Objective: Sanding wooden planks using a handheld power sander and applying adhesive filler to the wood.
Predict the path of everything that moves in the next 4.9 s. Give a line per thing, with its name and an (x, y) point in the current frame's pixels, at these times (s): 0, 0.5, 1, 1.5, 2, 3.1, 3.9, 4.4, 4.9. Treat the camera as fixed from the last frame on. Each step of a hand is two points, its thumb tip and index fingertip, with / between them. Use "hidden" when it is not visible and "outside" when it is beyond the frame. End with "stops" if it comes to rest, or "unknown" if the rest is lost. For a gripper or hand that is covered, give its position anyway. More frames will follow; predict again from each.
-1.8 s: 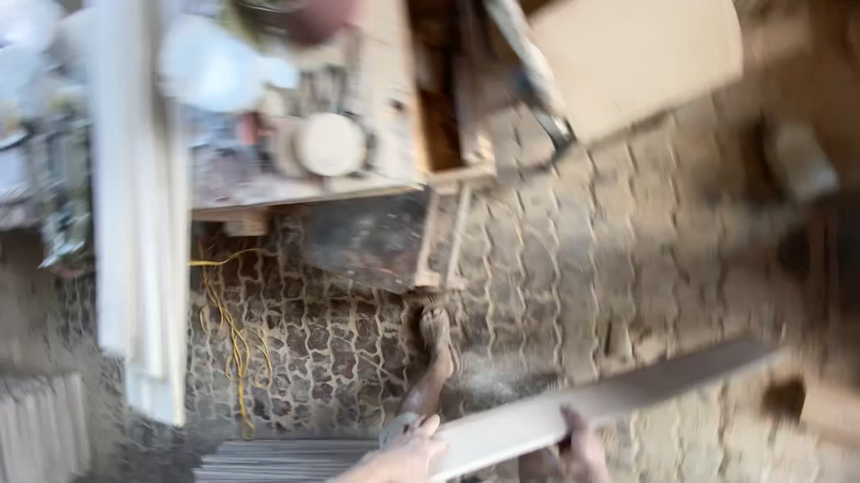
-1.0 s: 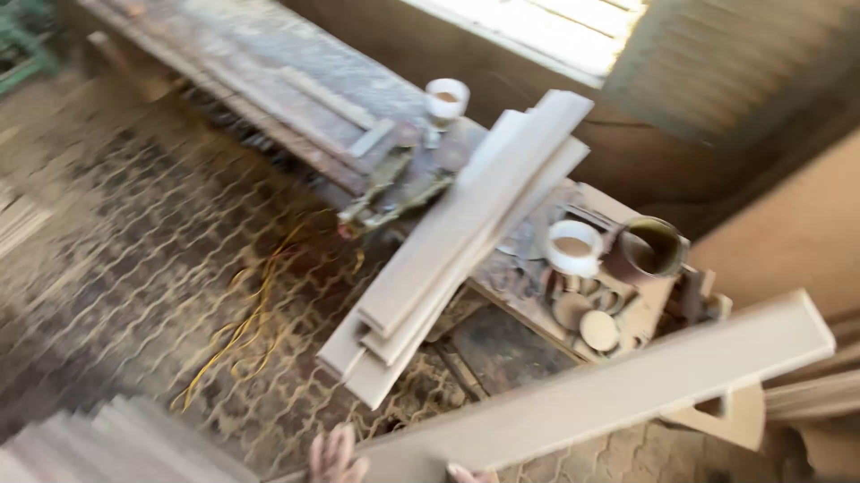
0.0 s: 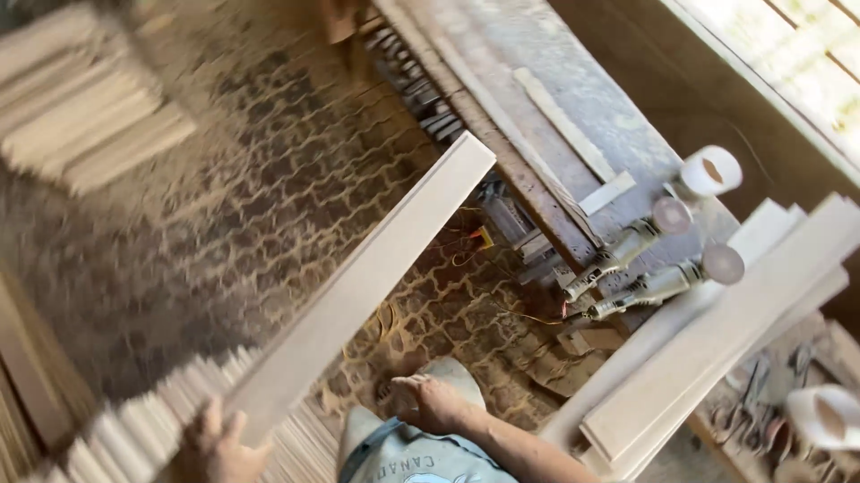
long pale wooden plank: (316, 335) (385, 182) (425, 38) (474, 49) (458, 41) (472, 60) stops
handheld disc sander with yellow-rimmed pad: (625, 248) (625, 248) (625, 248) (625, 248) (625, 248) (616, 224) (470, 65) (535, 146) (496, 108)
left hand: (268, 438)/(246, 419) (299, 229)/(302, 201) (345, 30)/(351, 21) (425, 40)/(438, 34) (448, 65)/(449, 47) (477, 209)/(472, 202) (439, 90)/(432, 107) (493, 148)/(473, 162) (471, 123)/(453, 139)
right hand: (400, 409)/(394, 386) (452, 202)/(467, 182) (459, 118)/(482, 108) (480, 127)/(508, 123) (457, 138)/(480, 141) (600, 209)/(613, 227) (477, 60)/(467, 63) (523, 130)/(520, 136) (486, 93)/(491, 106)

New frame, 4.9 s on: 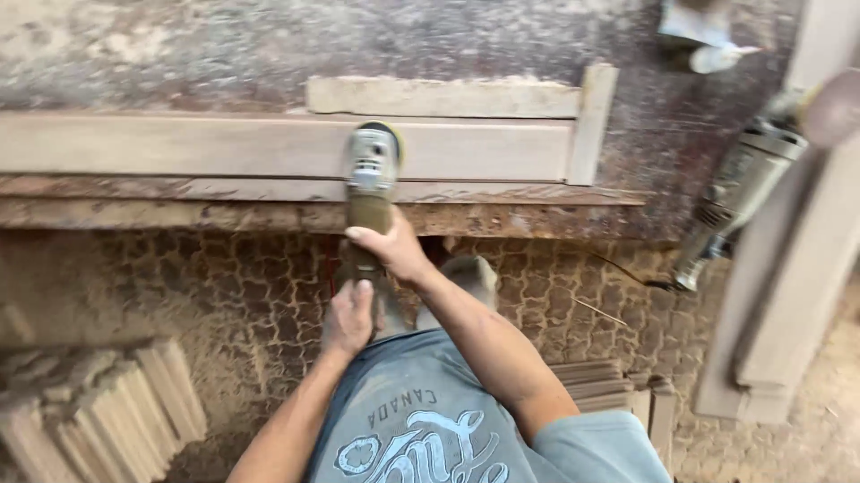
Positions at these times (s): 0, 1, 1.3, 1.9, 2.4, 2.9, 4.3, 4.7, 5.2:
handheld disc sander with yellow-rimmed pad: (368, 215) (8, 216) (15, 207) outside (129, 210) (24, 212) (331, 217) outside (212, 243)
left hand: (377, 281)/(381, 300) (43, 271)/(86, 295) (48, 273)/(88, 295) (7, 276)/(73, 292) (138, 280)/(169, 297) (30, 288)/(75, 299) (296, 281)/(302, 291) outside/(47, 304) (223, 311)/(235, 338)
right hand: (343, 235)/(357, 208) outside/(8, 219) outside outside (103, 236)/(121, 216) outside/(4, 238) (327, 232)/(331, 224) outside (189, 272)/(207, 243)

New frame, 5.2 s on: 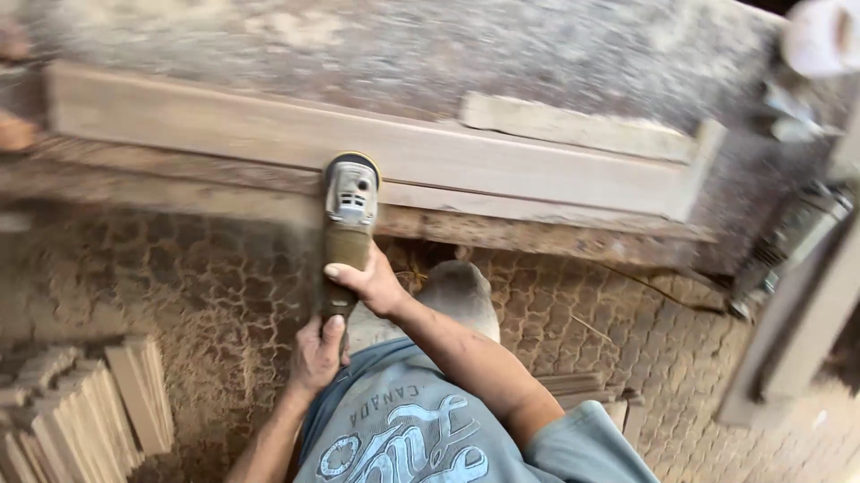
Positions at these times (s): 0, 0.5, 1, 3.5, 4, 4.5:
long pale wooden plank: (820, 288) (820, 288) (820, 288) (820, 288) (820, 288) outside
handheld disc sander with yellow-rimmed pad: (347, 244) (656, 274) (721, 312) (627, 290) (722, 211) (732, 225)
left hand: (342, 316)/(345, 344) (615, 330)/(596, 314) (618, 381)/(616, 359) (286, 214)/(266, 237) unknown
right hand: (324, 273)/(334, 243) (642, 270)/(635, 265) (712, 335)/(697, 293) (603, 297)/(628, 286) (689, 226)/(728, 207) (781, 294)/(843, 289)

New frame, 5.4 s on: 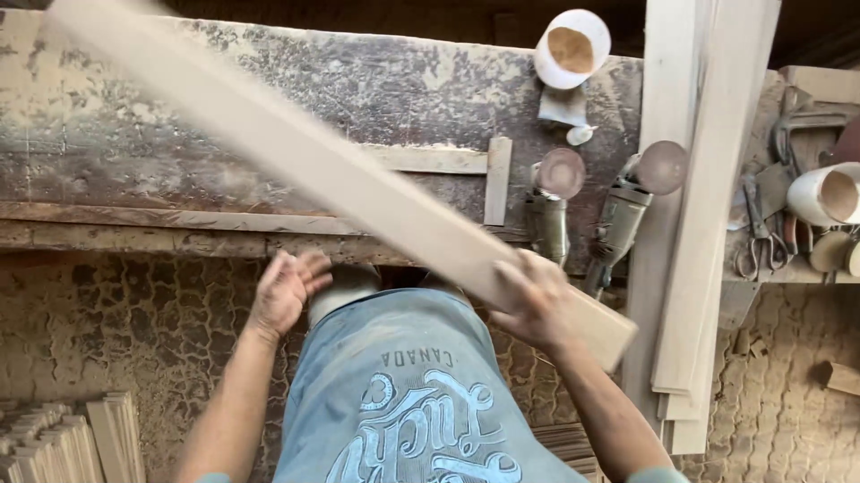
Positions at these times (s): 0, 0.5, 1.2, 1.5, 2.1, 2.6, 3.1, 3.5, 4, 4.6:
long pale wooden plank: (336, 174) (240, 211) (229, 191) (254, 195) stops
small white glue bottle: (579, 136) (579, 136) (579, 136) (579, 136) (579, 136) (579, 136) (579, 136) (583, 130) (532, 141) (444, 331)
left hand: (289, 258)/(295, 260) (222, 214)/(220, 220) (256, 201)/(236, 189) (261, 208)/(245, 208) (375, 347)/(363, 345) (486, 253)/(477, 253) (481, 193)/(472, 185) (588, 132)/(596, 121) (539, 136)/(534, 144) (441, 323)/(451, 315)
right hand: (491, 310)/(493, 265) (391, 224)/(392, 210) (410, 222)/(412, 200) (410, 227)/(414, 200) (532, 234)/(569, 223) (534, 222)/(579, 216) (530, 224)/(566, 214) (538, 219)/(575, 214) (536, 220)/(576, 212) (432, 344)/(431, 303)

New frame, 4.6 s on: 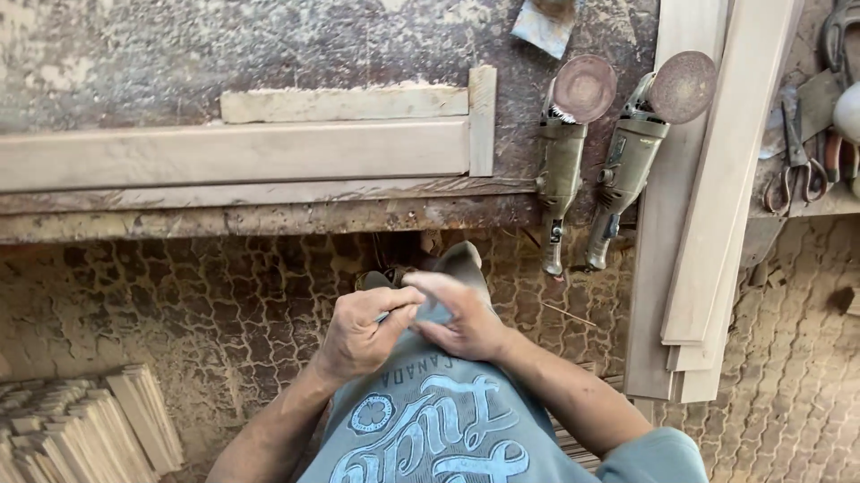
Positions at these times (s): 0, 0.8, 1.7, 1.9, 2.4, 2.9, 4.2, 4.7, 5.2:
small white glue bottle: (423, 309) (352, 467) outside outside outside outside (403, 366) (509, 446) outside
thin glue bottle nozzle: hidden hidden hidden outside outside outside (431, 387) hidden hidden
left hand: (413, 307)/(423, 297) (372, 472)/(365, 477) outside outside outside outside (417, 385)/(421, 349) (506, 479)/(537, 450) outside
right hand: (411, 324)/(406, 278) outside/(336, 473) outside outside outside outside (435, 374)/(439, 358) outside outside

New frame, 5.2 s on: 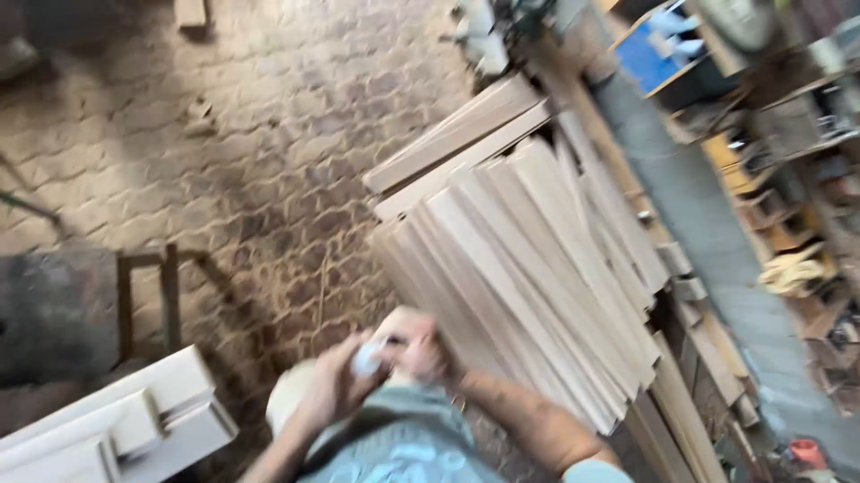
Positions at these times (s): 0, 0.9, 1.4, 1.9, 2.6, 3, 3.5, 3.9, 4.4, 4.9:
small white glue bottle: (367, 358) (326, 44) outside outside outside outside outside outside stops
left hand: (376, 378)/(374, 339) (340, 57)/(344, 54) outside outside outside outside outside outside outside outside
right hand: (373, 354)/(375, 343) outside outside outside outside outside outside outside outside outside

